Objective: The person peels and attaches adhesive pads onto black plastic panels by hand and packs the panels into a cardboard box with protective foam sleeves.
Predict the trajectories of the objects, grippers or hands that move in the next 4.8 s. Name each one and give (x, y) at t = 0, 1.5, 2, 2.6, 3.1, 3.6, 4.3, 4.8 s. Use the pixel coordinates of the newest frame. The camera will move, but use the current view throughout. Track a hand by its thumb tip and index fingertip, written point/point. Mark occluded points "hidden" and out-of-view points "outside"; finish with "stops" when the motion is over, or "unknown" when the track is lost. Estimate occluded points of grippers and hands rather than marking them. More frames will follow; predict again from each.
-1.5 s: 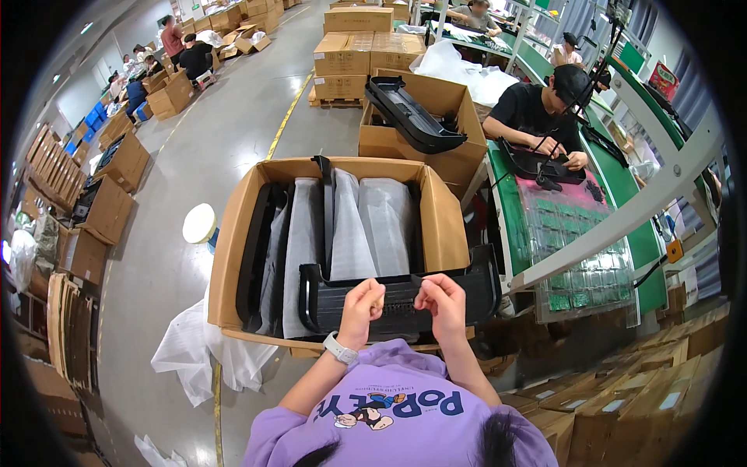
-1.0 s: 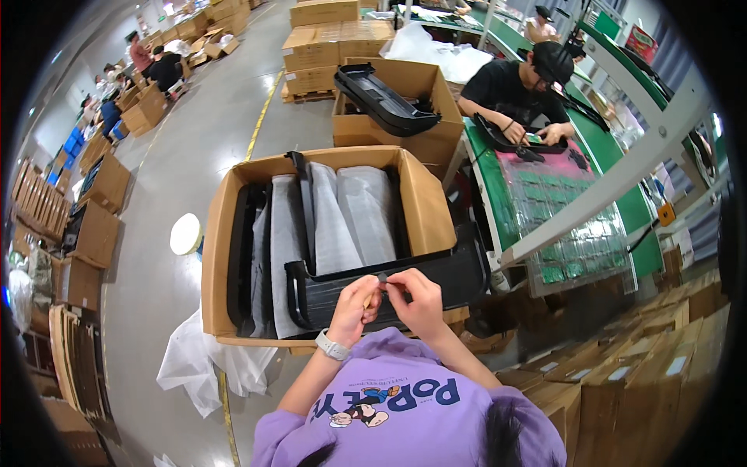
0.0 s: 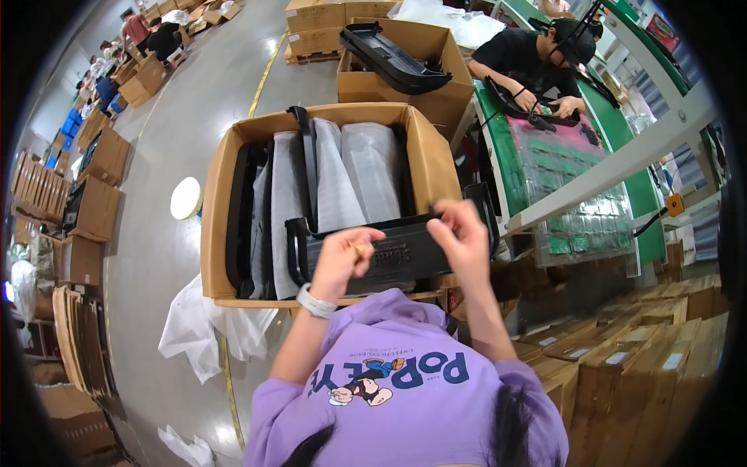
small black adhesive pad: (433, 210) hidden (390, 254) (395, 267) (409, 252) stops
yellow pad backing paper: (357, 251) hidden (371, 266) hidden hidden hidden hidden hidden
left hand: (367, 230)/(379, 237) (275, 206)/(304, 219) (394, 264)/(388, 269) (392, 277)/(388, 279) (333, 261)/(333, 263) stops
right hand: (429, 228)/(439, 209) (635, 257)/(651, 105) (406, 255)/(396, 259) (404, 264)/(408, 264) (414, 246)/(415, 247) (416, 248)/(417, 251) (414, 247)/(418, 246) (409, 246)/(422, 249)

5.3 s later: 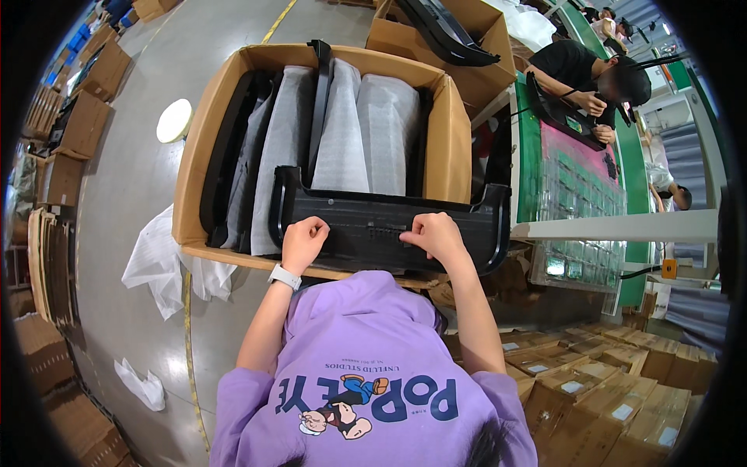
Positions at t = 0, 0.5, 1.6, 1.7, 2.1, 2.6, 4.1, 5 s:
black plastic panel: (390, 229) (388, 233) (440, 18) (437, 16) (439, 16) (451, 30) stops
black plastic panel: (319, 110) (319, 110) (319, 110) (319, 110) (319, 110) (319, 110) (398, 240) (359, 226)
left hand: (326, 227)/(323, 228) (324, 230)/(322, 231) (284, 240)/(283, 252) (282, 239)/(282, 251) (278, 240)/(279, 238) (301, 179)/(294, 188) (353, 209)/(346, 194) (347, 219)/(338, 211)
right hand: (406, 238)/(421, 239) (440, 281)/(442, 273) (448, 26)/(452, 25) (440, 23)/(446, 19) (436, 31)/(441, 13) (399, 164)/(399, 139) (475, 228)/(471, 225) (452, 411)/(456, 411)

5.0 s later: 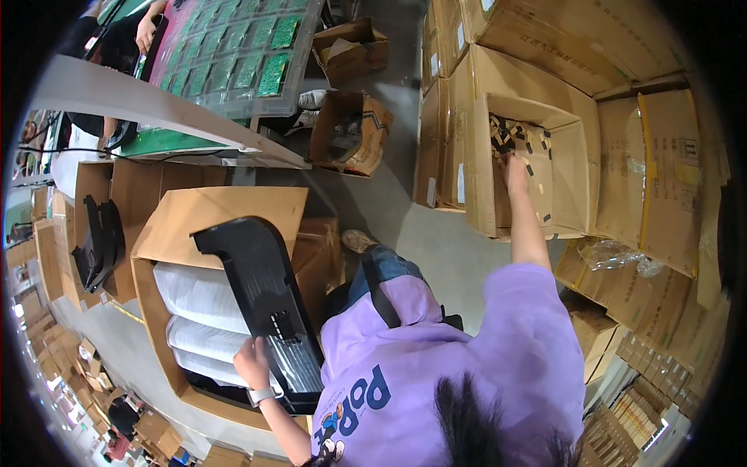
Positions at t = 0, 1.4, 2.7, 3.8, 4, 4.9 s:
black plastic panel: (271, 309) (242, 360) (242, 360) (242, 360) (242, 360) (263, 305)
small black adhesive pad: hidden (224, 405) (231, 393) (235, 361) (242, 373) (267, 295)
yellow pad backing paper: hidden (249, 420) (249, 404) (272, 400) hidden hidden
left hand: (258, 339)/(255, 345) (237, 406)/(234, 404) (239, 393)/(239, 391) (253, 401)/(265, 398) (243, 375)/(254, 376) (264, 358)/(271, 360)
right hand: (504, 162)/(506, 157) (233, 399)/(223, 411) (239, 389)/(226, 400) (239, 354)/(232, 358) (249, 369)/(242, 378) (260, 289)/(265, 286)

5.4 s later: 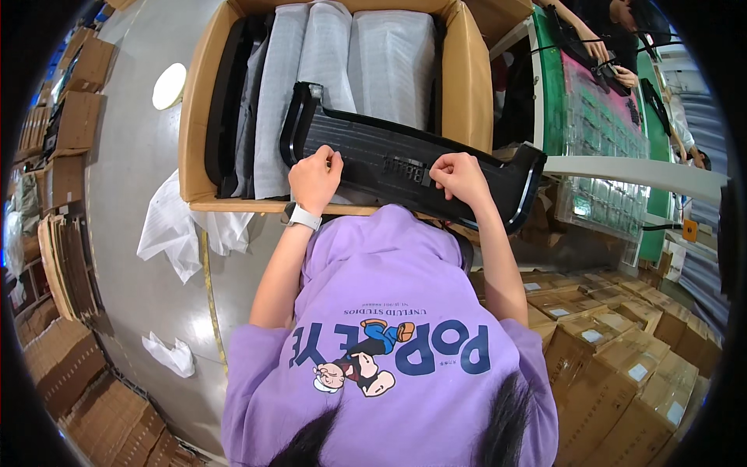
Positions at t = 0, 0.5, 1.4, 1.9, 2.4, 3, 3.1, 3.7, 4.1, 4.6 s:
black plastic panel: (409, 163) (406, 163) (408, 163) (407, 163) (408, 162) (408, 164) (409, 164) (411, 169) (423, 136) outside
left hand: (337, 153)/(332, 161) (338, 153)/(332, 162) (337, 152)/(332, 158) (338, 151)/(332, 156) (338, 151)/(333, 156) (337, 152)/(332, 157) (338, 152)/(332, 157) (334, 154)/(329, 164) (296, 148)/(315, 170) (313, 182)/(330, 192)
right hand: (438, 173)/(436, 177) (429, 172)/(437, 177) (429, 193)/(440, 185) (426, 180)/(432, 180) (429, 182)/(433, 180) (429, 185)/(434, 185) (429, 187)/(432, 186) (435, 226)/(434, 213) (481, 202)/(498, 204) outside

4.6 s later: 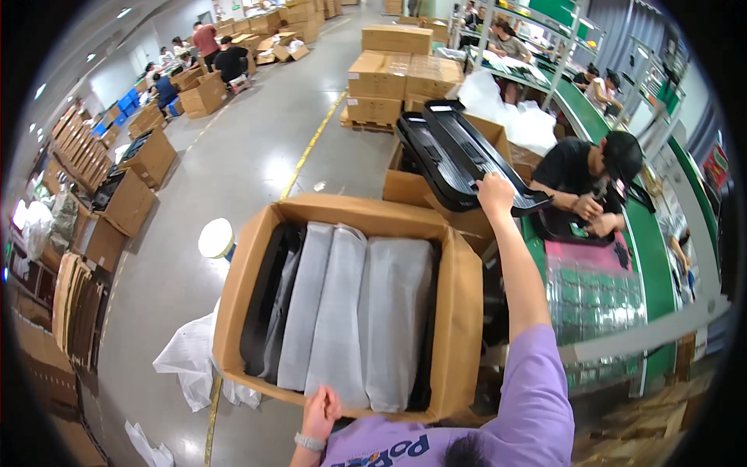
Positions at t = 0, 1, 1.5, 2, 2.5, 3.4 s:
black plastic panel: (473, 154) (443, 154) stops
left hand: (322, 387)/(334, 396) (337, 379)/(347, 390) (300, 394)/(311, 409) (215, 397)/(224, 405) (177, 404)/(181, 414) (148, 327)/(149, 330)
right hand: (481, 183)/(489, 185) (373, 264)/(367, 247) (354, 344)/(354, 319) (314, 316)/(325, 300) (251, 326)/(252, 307) (241, 294)/(252, 288)

